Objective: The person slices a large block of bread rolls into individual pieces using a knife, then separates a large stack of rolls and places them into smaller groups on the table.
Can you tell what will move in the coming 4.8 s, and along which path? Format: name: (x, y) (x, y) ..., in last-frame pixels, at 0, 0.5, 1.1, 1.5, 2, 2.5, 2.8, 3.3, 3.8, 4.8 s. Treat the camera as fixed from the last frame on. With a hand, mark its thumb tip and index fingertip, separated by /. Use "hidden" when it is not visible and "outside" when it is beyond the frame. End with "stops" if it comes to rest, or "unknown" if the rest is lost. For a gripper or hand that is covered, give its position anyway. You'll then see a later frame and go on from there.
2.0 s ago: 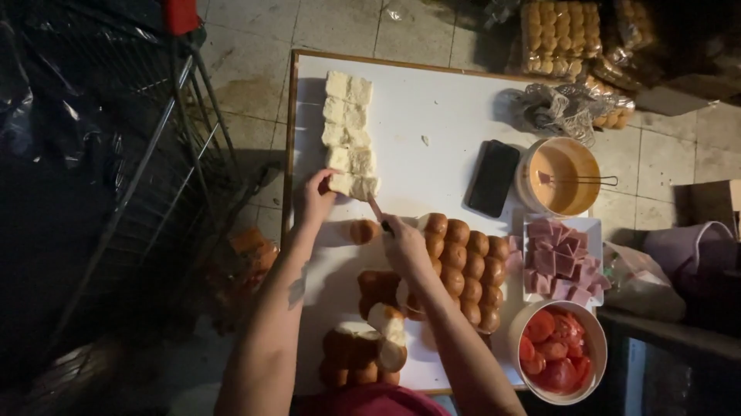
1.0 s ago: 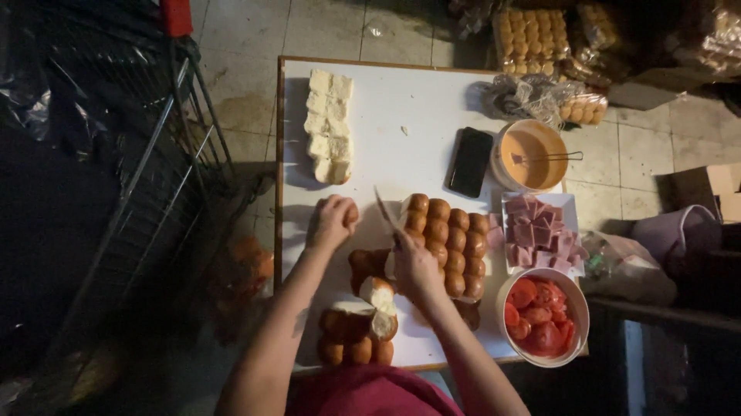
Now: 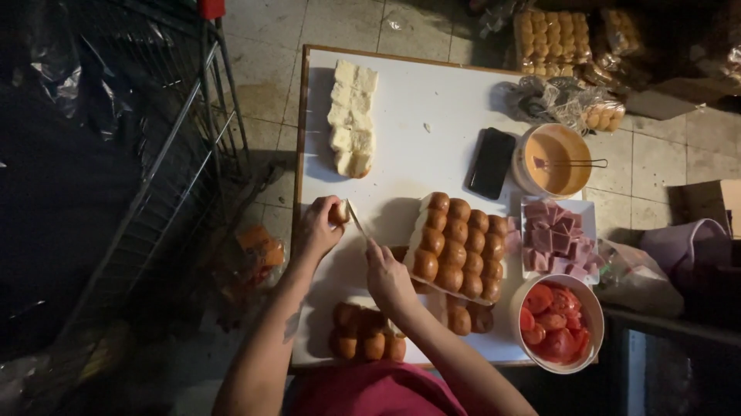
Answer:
black-handled knife: (361, 229) (340, 217) (355, 230) (381, 214) (385, 191) (387, 180) (436, 203) (415, 276) (369, 267) (351, 248)
bread roll: (340, 211) (333, 212) (337, 207) (358, 194) (360, 166) (364, 174) stops
bread roll: (393, 289) (393, 289) (393, 289) (393, 289) (393, 289) (393, 289) (393, 289) (386, 281) (339, 244) (338, 225)
left hand: (342, 226)/(339, 202) (338, 227)/(330, 206) (336, 217)/(331, 194) (342, 196)/(334, 188) (371, 185)/(363, 165) (373, 174)/(366, 149) (380, 223)/(382, 192) (388, 295)/(382, 270) (350, 254)/(338, 230) (339, 235)/(332, 220)
right hand: (371, 263)/(369, 242) (349, 254)/(346, 221) (374, 271)/(361, 233) (389, 240)/(386, 218) (379, 241)/(386, 193) (392, 213)/(392, 183) (440, 238)/(448, 208) (406, 308)/(422, 284) (377, 325)/(381, 279) (357, 295)/(354, 256)

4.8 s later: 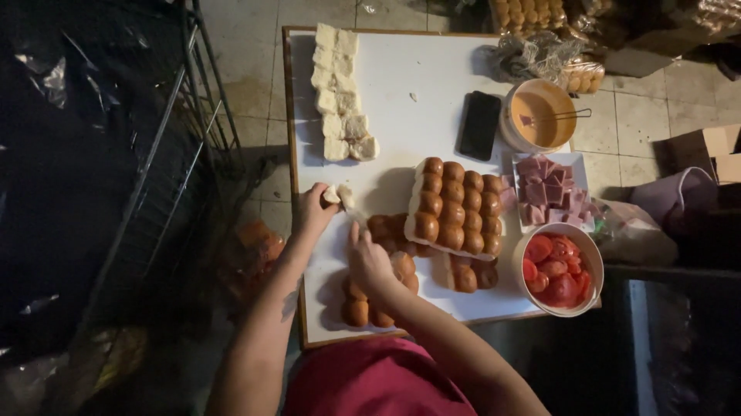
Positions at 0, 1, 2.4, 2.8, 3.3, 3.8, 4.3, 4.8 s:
black-handled knife: (353, 217) (435, 227) (373, 219) (380, 214) (414, 246) (439, 243) (462, 240) (484, 237)
large block of bread rolls: (457, 208) (457, 208) (457, 208) (457, 208) (457, 208) (456, 205) (422, 261) (383, 288)
bread roll: (338, 195) (358, 171) stops
bread roll: (401, 266) (396, 257) (365, 206) (359, 199) stops
left hand: (340, 205)/(331, 191) (411, 271)/(401, 244) (360, 214)/(361, 202) (356, 209)/(352, 192) (364, 286)/(358, 251) (401, 265)/(384, 235) (428, 272)/(403, 242) (375, 288)/(340, 240)
right hand: (364, 262)/(357, 224) (443, 265)/(445, 236) (386, 262)/(382, 226) (393, 260)/(389, 220) (422, 273)/(421, 257) (496, 234)/(521, 222) (468, 312)/(485, 290) (479, 268)/(500, 236)

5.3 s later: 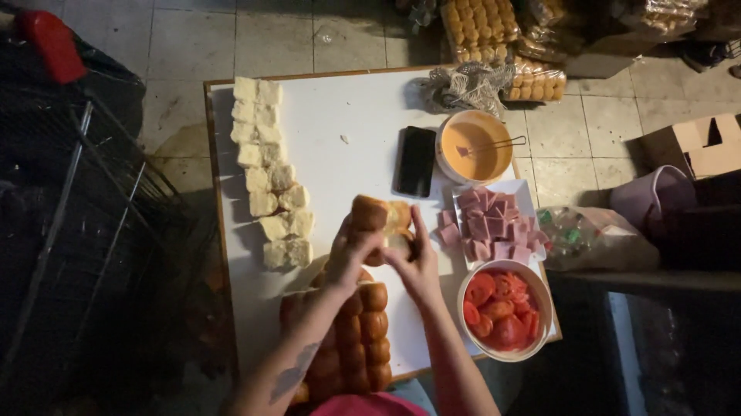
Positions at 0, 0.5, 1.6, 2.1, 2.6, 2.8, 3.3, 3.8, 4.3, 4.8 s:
black-handled knife: (419, 265) (427, 239) (339, 170) (340, 182) (350, 141) (379, 151) (424, 212) (367, 199) (365, 212) (345, 161)
bread roll: (369, 213) (381, 232) (327, 161) (329, 164) (317, 128) (308, 95) stops
bread roll: hidden hidden hidden hidden (378, 222) (378, 222) (390, 233) (355, 185) (353, 191) (327, 143)
bread roll: (397, 216) (411, 245) stops
bread roll: (397, 243) (407, 262) (415, 260) stops
left hand: (375, 234)/(367, 215) (389, 263)/(375, 224) (331, 173)/(325, 158) (325, 168)/(323, 157) (325, 142)/(322, 136) (314, 108)/(316, 107) (385, 245)/(393, 226) (357, 195)/(354, 190) (356, 198)/(352, 186) (326, 149)/(322, 140)
right hand: (380, 251)/(418, 207) (398, 237)/(414, 212) (354, 203)/(348, 181) (356, 209)/(347, 191) (357, 162)/(359, 152) (389, 181)/(389, 167) (432, 245)/(434, 230) (380, 231)/(377, 211) (380, 242)/(374, 221) (358, 188)/(355, 180)

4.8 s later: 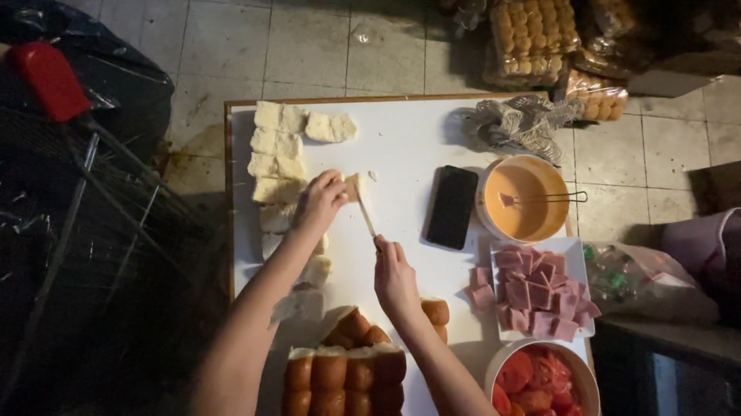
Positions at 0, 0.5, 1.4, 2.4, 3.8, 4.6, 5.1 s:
black-handled knife: (368, 221) (371, 184) (461, 304) (363, 256) (443, 303) (377, 273) (370, 241)
bread roll: (351, 187) (333, 152) stops
bread roll: (435, 311) (434, 310) (432, 309) (355, 244) (327, 182) stops
bread roll: (439, 333) (439, 333) (438, 333) (431, 338) (396, 260) (367, 252) (346, 206)
left hand: (349, 196)/(345, 187) (330, 171)/(325, 158) (415, 322)/(438, 311) (361, 260)/(357, 239) (398, 272)/(396, 258) (367, 262)/(365, 253) (334, 233)/(333, 218)
right hand: (380, 254)/(377, 244) (377, 208)/(378, 199) (423, 333)/(467, 312) (372, 280)/(367, 264) (451, 347)/(449, 324) (386, 297)/(381, 278) (380, 269)/(379, 251)

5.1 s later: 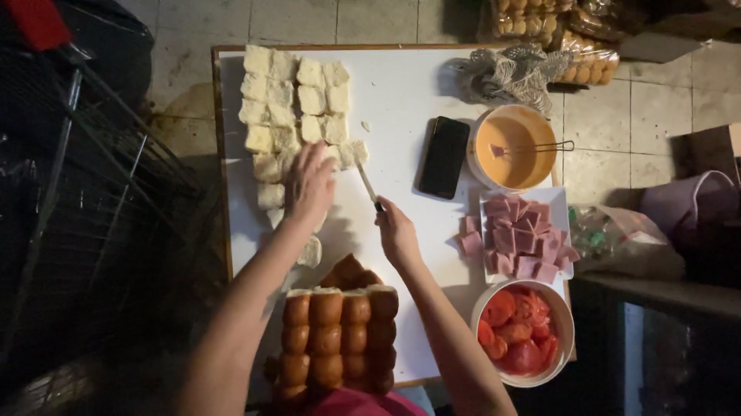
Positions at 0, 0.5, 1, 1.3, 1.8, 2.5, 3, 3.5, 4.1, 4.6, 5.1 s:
black-handled knife: (369, 187) (387, 289) (391, 283) (394, 279) (455, 283) (480, 229) (423, 250) (381, 220) (354, 204) (371, 220) (393, 202)
large block of bread rolls: (339, 341) (340, 347) (340, 361) (338, 349) stops
bread roll: hidden hidden hidden hidden (388, 262) (436, 246) (448, 249) stops
bread roll: hidden hidden hidden hidden (356, 285) (385, 263) (384, 234) (356, 202) (352, 202) (357, 191) (358, 178)
bread roll: hidden hidden hidden hidden (327, 299) (369, 292) (393, 266) (403, 241) (403, 241) (403, 241) (398, 232)
left hand: (334, 180)/(333, 164) (341, 353)/(340, 310) (328, 364)/(326, 379) (336, 337)/(332, 311) (369, 265)/(372, 263) (388, 284)/(389, 247) (388, 228)/(378, 216) (355, 220)/(348, 200) (347, 212)/(343, 199) (346, 202)/(354, 184) (346, 193)/(336, 180)
right hand: (380, 214)/(378, 197) (374, 343)/(388, 300) (381, 365)/(382, 357) (372, 316)/(382, 300) (434, 292)/(448, 275) (435, 249)/(459, 235) (388, 278)/(406, 253) (391, 257)/(394, 231) (368, 243)/(362, 217) (380, 254)/(375, 230) (400, 237)/(401, 216)

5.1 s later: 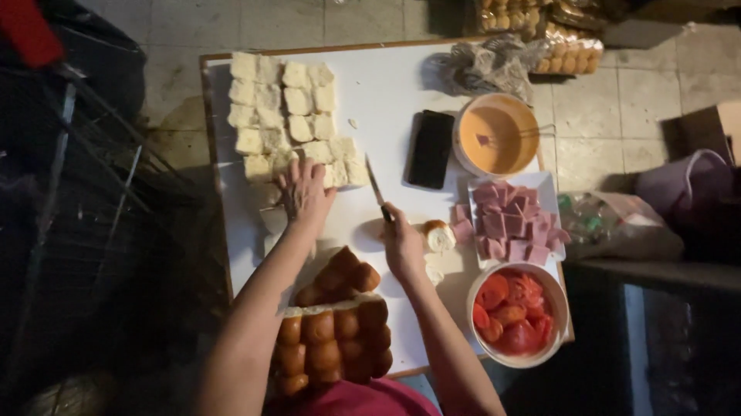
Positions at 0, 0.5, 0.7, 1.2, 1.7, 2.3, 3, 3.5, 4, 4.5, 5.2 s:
black-handled knife: (377, 193) (418, 241) (399, 235) (383, 236) (373, 238) (440, 274) (385, 249) (382, 262) (426, 255) (428, 252) (424, 257)
bread roll: (433, 270) (433, 270) (433, 270) (433, 270) (433, 270) (392, 242) (374, 235) (370, 237) (352, 231) (340, 230) (340, 230)
bread roll: (439, 236) (439, 236) (439, 236) (439, 236) (439, 236) (439, 236) (439, 236) (439, 236) (439, 236) (410, 230) (412, 233)
bread roll: (386, 223) (381, 216) (377, 217) (375, 220) (345, 205) stops
left hand: (332, 188)/(322, 177) (378, 220)/(387, 218) (369, 224)/(377, 208) (369, 224)/(372, 215) (332, 225)/(330, 211) (401, 243)/(394, 244) (377, 245)/(375, 239) (370, 246)/(372, 236) (361, 242)/(363, 227) (410, 243)/(410, 226) (398, 240)/(401, 225)
right hand: (387, 227)/(386, 206) (425, 281)/(424, 257) (411, 277)/(408, 257) (394, 271)/(388, 242) (386, 272)/(382, 250) (438, 304)/(446, 279) (398, 283)/(394, 261) (394, 286)/(388, 266) (430, 295)/(433, 271) stops

